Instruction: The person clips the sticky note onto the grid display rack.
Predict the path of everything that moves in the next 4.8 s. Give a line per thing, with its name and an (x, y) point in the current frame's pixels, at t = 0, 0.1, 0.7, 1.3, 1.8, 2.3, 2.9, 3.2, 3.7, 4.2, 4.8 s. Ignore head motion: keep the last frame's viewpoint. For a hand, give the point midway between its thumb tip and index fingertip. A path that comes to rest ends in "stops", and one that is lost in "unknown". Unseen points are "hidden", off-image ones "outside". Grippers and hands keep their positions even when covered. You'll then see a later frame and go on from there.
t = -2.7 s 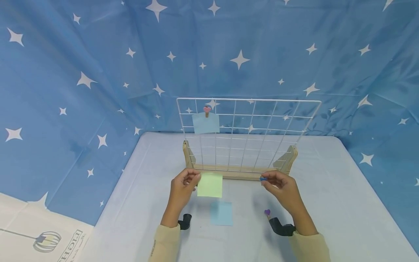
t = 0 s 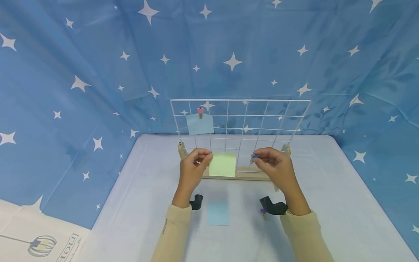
green sticky note: (223, 165) (223, 164) (225, 159) (227, 153) (229, 149) (233, 144) (233, 139) (232, 137) (233, 134) (233, 131) (233, 129)
blue heart wooden clip: (253, 159) (254, 158) (258, 152) (259, 146) (259, 140) (258, 135) (254, 133) (253, 131) (250, 129) (247, 125) (246, 120)
left hand: (215, 155) (216, 154) (218, 149) (219, 144) (222, 139) (225, 134) (225, 130) (225, 127) (225, 124) (225, 121) (226, 119)
right hand: (258, 158) (258, 157) (263, 151) (265, 145) (265, 138) (263, 135) (260, 131) (259, 129) (255, 128) (253, 125) (253, 119)

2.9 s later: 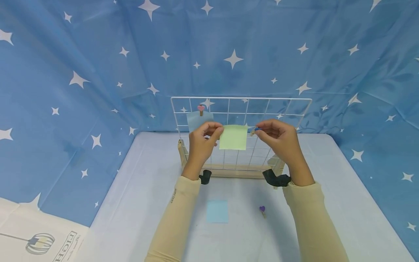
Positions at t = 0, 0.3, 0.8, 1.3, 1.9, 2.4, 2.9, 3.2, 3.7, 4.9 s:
green sticky note: (234, 138) (233, 135) (234, 132) (234, 129) (234, 127) (235, 126) (236, 124) stops
blue heart wooden clip: (255, 131) (254, 129) (251, 127) (248, 124) (247, 119) (246, 113) (241, 111) (239, 111) stops
left hand: (226, 128) (226, 125) (226, 122) (226, 119) (226, 117) (227, 115) (228, 114) (228, 114) (228, 114) (225, 120)
right hand: (260, 130) (260, 127) (255, 126) (254, 123) (254, 117) (253, 111) (248, 108) (245, 108) (242, 108) (248, 113)

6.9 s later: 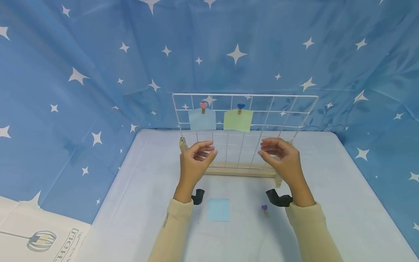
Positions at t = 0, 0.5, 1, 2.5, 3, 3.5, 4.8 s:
left hand: (218, 148) (216, 152) (215, 157) (212, 173) (212, 179) (212, 186) (213, 199)
right hand: (265, 149) (267, 154) (267, 159) (268, 177) (269, 184) (268, 191) (269, 207)

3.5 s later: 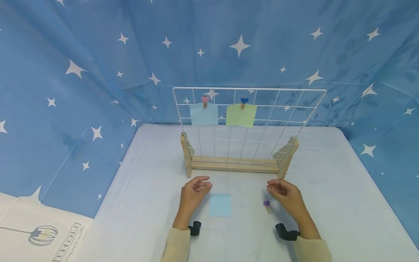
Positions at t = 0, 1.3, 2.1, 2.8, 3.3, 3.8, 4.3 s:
light blue sticky note: (221, 205) (221, 205) (221, 205) (221, 195) (223, 195) (223, 191) (227, 188)
purple heart wooden clip: (267, 206) (267, 205) (270, 207) (274, 194) (279, 189) (282, 185) (282, 179)
left hand: (214, 182) (214, 195) (215, 194) (213, 185) (216, 183) (216, 181) (219, 178)
right hand: (271, 188) (271, 203) (272, 203) (277, 195) (281, 189) (285, 184) (283, 178)

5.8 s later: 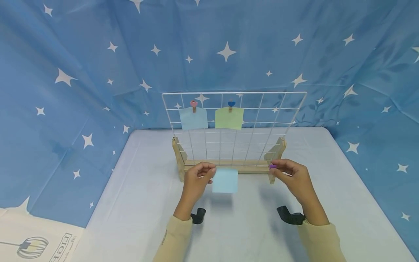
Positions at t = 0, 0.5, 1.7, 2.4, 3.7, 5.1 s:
light blue sticky note: (225, 180) (228, 175) (240, 164) (245, 158) (251, 149) (260, 138)
purple heart wooden clip: (272, 168) (272, 166) (274, 157) (279, 150) (280, 142) (280, 136)
left hand: (219, 169) (222, 164) (234, 151) (238, 145) (245, 136) (254, 125)
right hand: (274, 167) (275, 166) (277, 155) (282, 149) (284, 141) (285, 134)

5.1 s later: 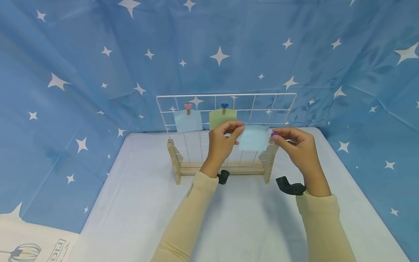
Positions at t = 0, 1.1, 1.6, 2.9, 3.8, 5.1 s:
light blue sticky note: (253, 138) (258, 131) (259, 126) (258, 123) (259, 122) (258, 119)
purple heart wooden clip: (272, 136) (272, 128) (273, 122) (271, 111) (263, 108) (261, 107)
left hand: (248, 126) (253, 118) (252, 114) (252, 111) stops
right hand: (277, 134) (277, 126) (280, 121) (280, 110) (269, 105) (268, 103)

